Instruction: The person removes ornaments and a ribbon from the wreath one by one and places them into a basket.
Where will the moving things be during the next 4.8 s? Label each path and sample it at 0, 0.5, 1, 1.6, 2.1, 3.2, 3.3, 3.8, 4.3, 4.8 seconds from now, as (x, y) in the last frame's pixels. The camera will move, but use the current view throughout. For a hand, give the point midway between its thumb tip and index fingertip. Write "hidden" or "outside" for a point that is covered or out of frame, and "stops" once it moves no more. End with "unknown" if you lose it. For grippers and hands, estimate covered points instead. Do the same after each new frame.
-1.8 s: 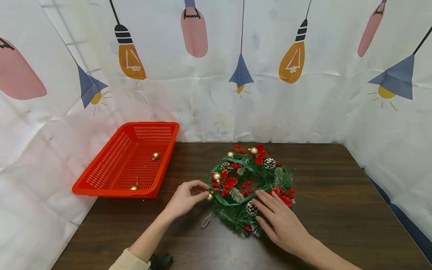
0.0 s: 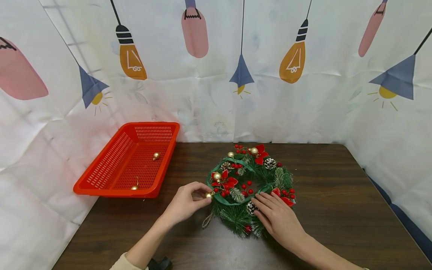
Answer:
small gold bauble: (209, 196) (210, 192) (215, 191) (220, 193) (225, 195) (203, 176) (200, 175) (184, 170) (171, 167) (157, 163)
left hand: (205, 199) (207, 195) (212, 195) (217, 197) (221, 199) (198, 179) (195, 178) (179, 172) (165, 167) (150, 163)

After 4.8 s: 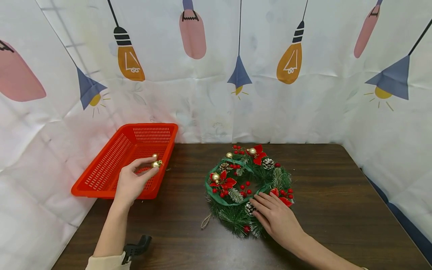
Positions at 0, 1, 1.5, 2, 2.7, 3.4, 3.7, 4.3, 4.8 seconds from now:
small gold bauble: (155, 164) (139, 166) (149, 181) stops
left hand: (149, 164) (132, 166) (136, 165) (159, 162) (185, 169) (205, 175) (208, 177) (210, 181) (209, 185)

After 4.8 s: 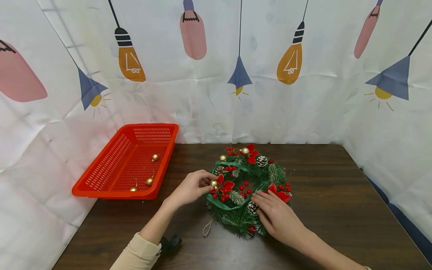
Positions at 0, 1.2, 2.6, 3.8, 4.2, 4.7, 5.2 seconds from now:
small gold bauble: (214, 183) (217, 183) (210, 173) (180, 161) (170, 159) (159, 158) (152, 160)
left hand: (209, 186) (213, 186) (205, 176) (174, 162) (163, 160) (152, 158) (145, 159)

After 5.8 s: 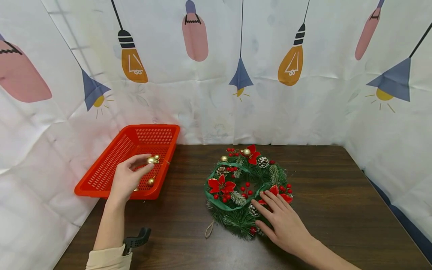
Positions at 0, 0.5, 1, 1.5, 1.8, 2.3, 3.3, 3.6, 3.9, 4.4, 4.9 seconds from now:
small gold bauble: (151, 160) (144, 162) (151, 179) stops
left hand: (143, 161) (135, 162) (133, 164) (141, 163) (153, 161) (172, 159) (204, 156) (210, 156) (215, 156) (219, 157) (221, 159)

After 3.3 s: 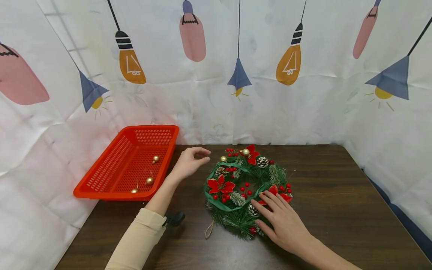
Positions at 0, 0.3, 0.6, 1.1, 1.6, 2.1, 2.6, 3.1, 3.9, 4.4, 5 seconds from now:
small gold bauble: (223, 159) (223, 159) (223, 159) (223, 159) (223, 159) (223, 157) (224, 159) (227, 163) (231, 169) (227, 169) (214, 164)
left hand: (203, 157) (209, 157) (214, 157) (219, 158) (220, 159) (219, 158) (220, 160) (223, 166) (227, 173) (223, 172) (209, 166)

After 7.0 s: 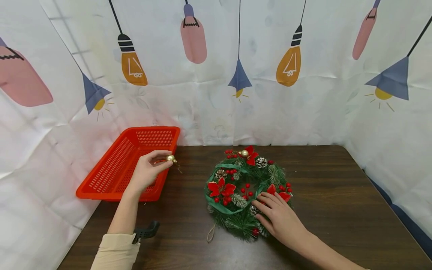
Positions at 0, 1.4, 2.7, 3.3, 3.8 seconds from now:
small gold bauble: (171, 158) (142, 164) hidden hidden (142, 179)
left hand: (164, 159) (136, 163) (157, 154) (177, 149) (198, 148)

